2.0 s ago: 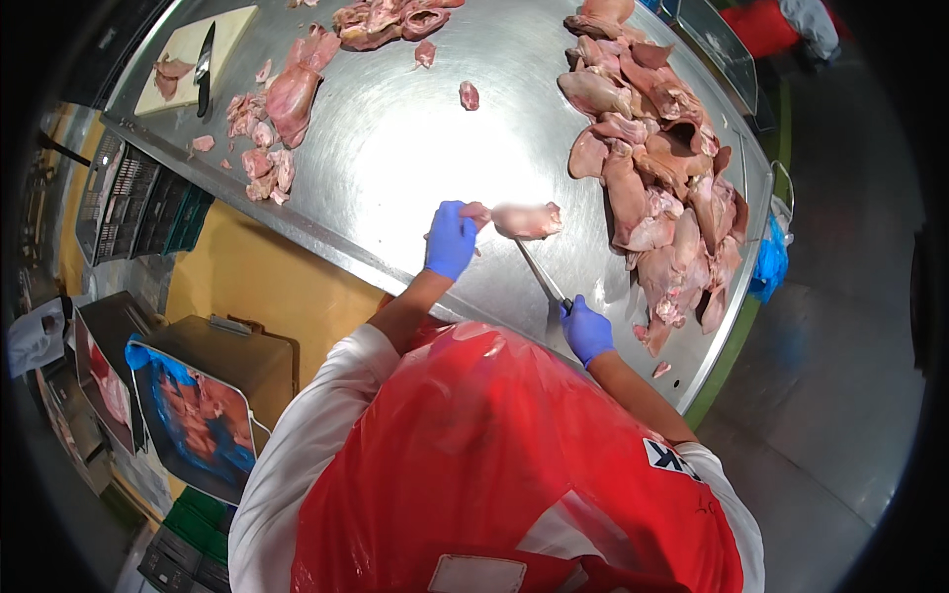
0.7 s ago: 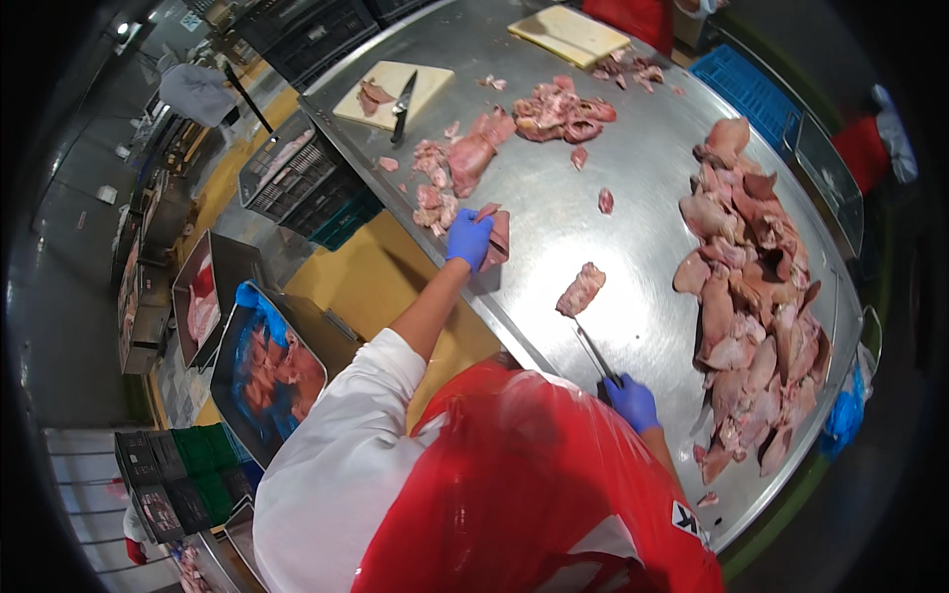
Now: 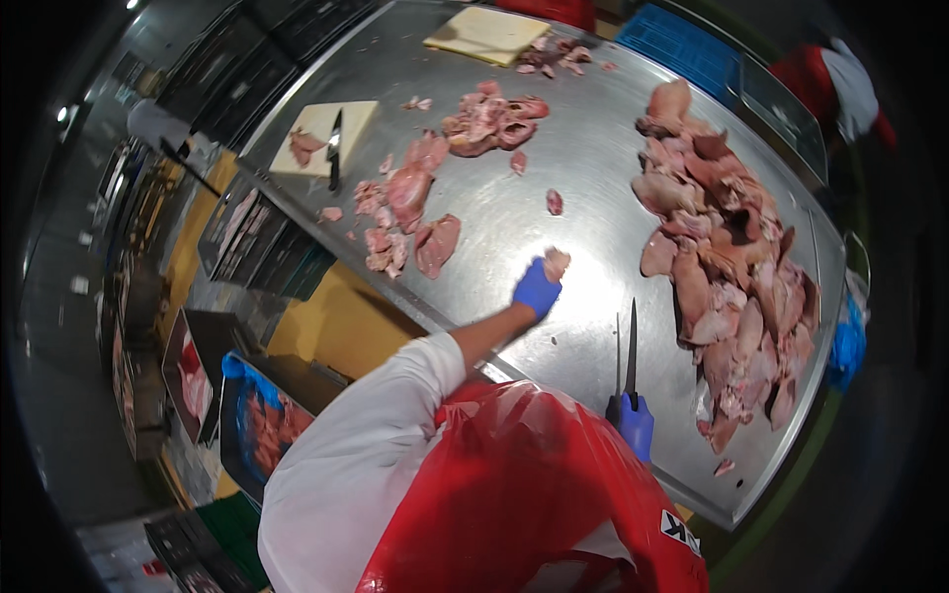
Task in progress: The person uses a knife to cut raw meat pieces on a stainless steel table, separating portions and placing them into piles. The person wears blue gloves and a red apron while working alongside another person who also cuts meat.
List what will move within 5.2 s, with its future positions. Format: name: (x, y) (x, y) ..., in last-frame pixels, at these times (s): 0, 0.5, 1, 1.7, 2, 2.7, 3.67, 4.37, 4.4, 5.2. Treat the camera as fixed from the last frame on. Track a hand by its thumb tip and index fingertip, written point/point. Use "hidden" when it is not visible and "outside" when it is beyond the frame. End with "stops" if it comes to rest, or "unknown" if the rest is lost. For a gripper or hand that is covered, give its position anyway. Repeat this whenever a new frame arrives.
long black-handled knife: (632, 363) (642, 375) (685, 397) (656, 377) (624, 364) (630, 372) (626, 369) (614, 338) (610, 331) (599, 309)
oblong fatty meat chunk: (555, 265) (481, 157) (436, 100) stops
long folded pig ear: (690, 289) (690, 289) (698, 311) (567, 319) (571, 326) (579, 351) (582, 318) (580, 319) (580, 320) (577, 303)
left hand: (571, 269)/(568, 266) (555, 164)/(533, 136) (696, 286)/(670, 278) (548, 311)/(539, 289) (566, 321)/(560, 290) (598, 354)/(602, 344) (586, 331)/(594, 319) (595, 332)/(597, 325) (595, 332)/(597, 326) (584, 303)/(587, 302)
right hand: (629, 399)/(631, 404) (634, 407)/(635, 416) (667, 422)/(661, 429) (648, 406)/(646, 413) (627, 401)/(632, 402) (637, 410)/(646, 413) (629, 407)/(637, 411) (623, 372)/(636, 375) (619, 363)/(632, 366) (611, 338)/(623, 341)

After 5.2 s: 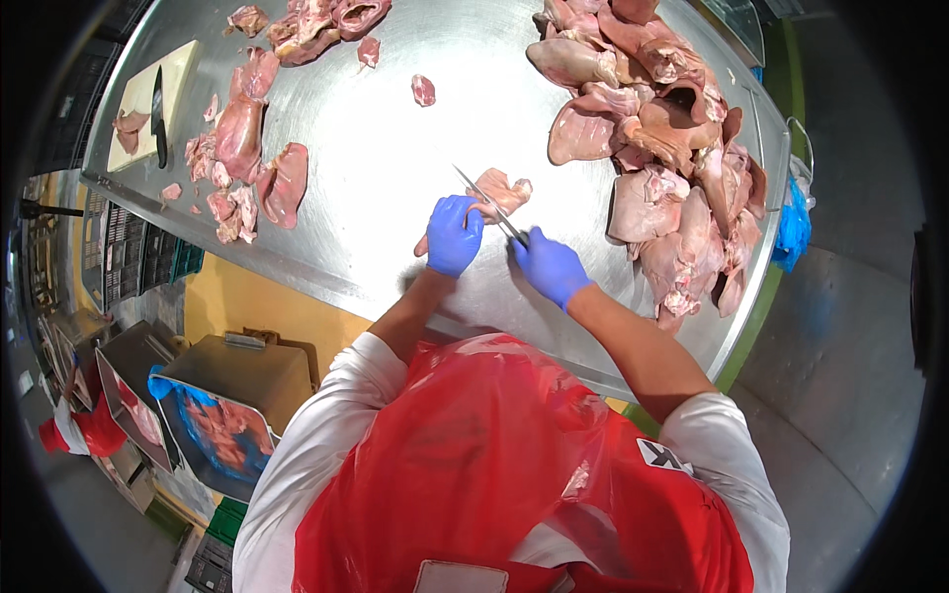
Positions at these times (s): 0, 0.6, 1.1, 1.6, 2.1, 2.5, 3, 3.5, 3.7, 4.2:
long black-handled knife: (497, 211) (503, 223) (558, 294) (507, 251) (542, 278) (570, 287) (579, 289) (591, 285) stops
long folded pig ear: (466, 216) (465, 221) (459, 249) (471, 260) (385, 259) (336, 184) (278, 136) stops
gristly pink meat offcut: hidden hidden (525, 224) (525, 224) (525, 224) (525, 224) (536, 225) (375, 40) (337, 83) (337, 83)
broad pink pig ear: (580, 133) (580, 133) (580, 133) (580, 133) (580, 133) (580, 133) (580, 133) (580, 133) (580, 133) (554, 148)
left hand: (475, 209)/(478, 207) (474, 214)/(480, 212) (485, 280)/(482, 264) (474, 265)/(456, 254) (387, 251)/(367, 241) (333, 181)/(306, 171) (525, 258)/(520, 215) (388, 55)/(374, 15) (506, 92)/(490, 57) (528, 117)/(524, 110)
right hand: (518, 245)/(534, 243) (526, 262)/(540, 258) (577, 331)/(590, 329) (536, 289)/(549, 285) (565, 313)/(576, 310) (576, 328)/(583, 328) (579, 329)/(582, 333) (588, 323)/(589, 325) stops

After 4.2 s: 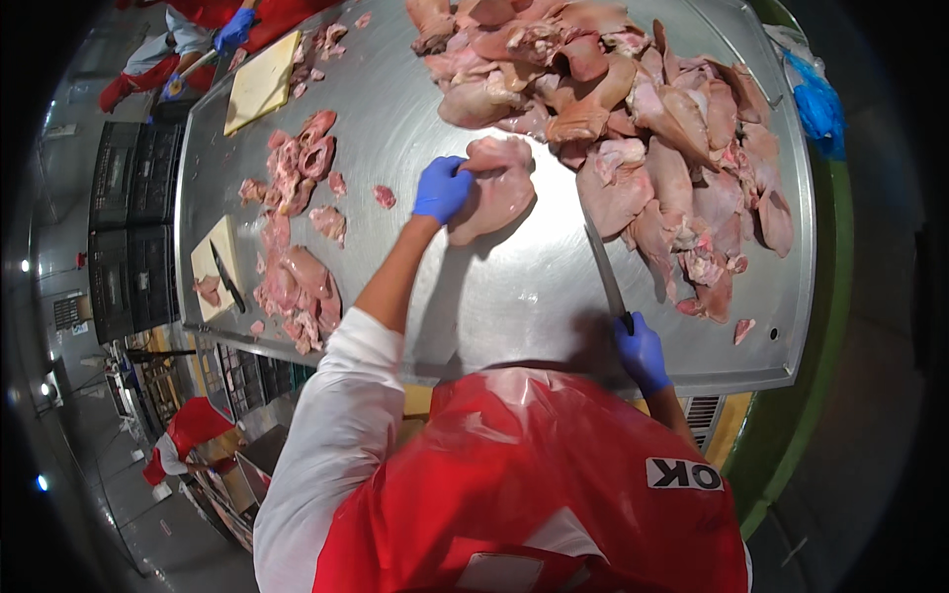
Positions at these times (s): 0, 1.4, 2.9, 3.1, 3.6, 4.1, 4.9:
long black-handled knife: (609, 282) (548, 291) (556, 264) (520, 259) (527, 261) (600, 283) (538, 289)
broad pink pig ear: (494, 188) (493, 270) (498, 264) (497, 263) (493, 264) (499, 269) (496, 292)
left hand: (468, 172)/(468, 165) (503, 275)/(489, 265) (511, 277)/(503, 264) (513, 279)/(505, 270) (510, 281)/(505, 270) (506, 285)/(499, 272) (511, 312)/(503, 295)
right hand: (618, 322)/(625, 324) (580, 327)/(595, 321) (592, 282)/(603, 267) (562, 273)/(572, 260) (559, 273)/(572, 260) (637, 309)/(653, 300) (566, 314)/(584, 304)

